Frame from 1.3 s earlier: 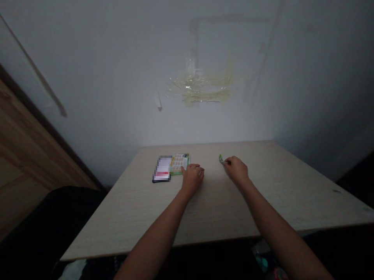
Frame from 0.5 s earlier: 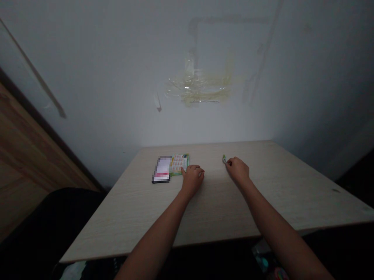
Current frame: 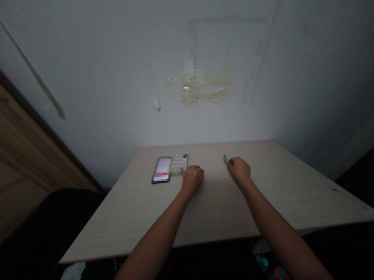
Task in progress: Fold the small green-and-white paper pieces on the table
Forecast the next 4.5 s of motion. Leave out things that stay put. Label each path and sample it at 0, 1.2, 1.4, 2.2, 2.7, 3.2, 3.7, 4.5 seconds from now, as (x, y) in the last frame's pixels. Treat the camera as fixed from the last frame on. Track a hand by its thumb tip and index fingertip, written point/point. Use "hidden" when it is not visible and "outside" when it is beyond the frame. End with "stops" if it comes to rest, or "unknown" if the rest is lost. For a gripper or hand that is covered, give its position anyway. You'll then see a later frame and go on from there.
left hand: (202, 173)/(204, 173) (202, 173)/(204, 173) (202, 173)/(204, 173) (203, 173)/(204, 174) (203, 173)/(204, 174) (202, 173)/(204, 173) (198, 171)/(199, 168) (190, 169)/(191, 167)
right hand: (228, 162)/(230, 164) (232, 162)/(232, 162) (232, 162)/(231, 162) (232, 162)/(232, 160) (235, 162)/(234, 162) (233, 162)/(233, 162) (221, 165)/(218, 162) (213, 173)/(209, 167)

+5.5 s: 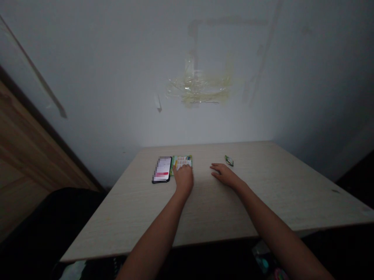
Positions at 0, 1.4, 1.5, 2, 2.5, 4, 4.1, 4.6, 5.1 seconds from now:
green-and-white printed paper sheet: (184, 165) (201, 167) (202, 168) (205, 171) stops
left hand: (190, 168)/(189, 169) (206, 172)/(204, 174) (208, 173)/(206, 175) (198, 171)/(196, 170) (196, 170)/(192, 170) (204, 176)/(205, 175) (204, 174)/(205, 174) (204, 174)/(203, 165) (205, 175)/(206, 175)

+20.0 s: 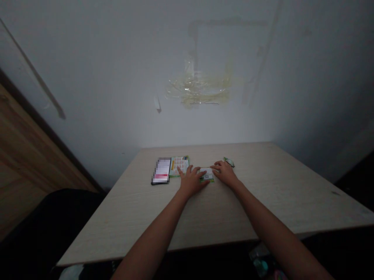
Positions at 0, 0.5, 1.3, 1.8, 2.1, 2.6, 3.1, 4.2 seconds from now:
right hand: (213, 170)/(210, 167) (212, 171)/(212, 170) (214, 179)/(212, 170) (213, 176)/(212, 171) (214, 181)/(212, 171) (214, 181)/(212, 172) (214, 176)/(215, 176) (213, 169)/(210, 167)

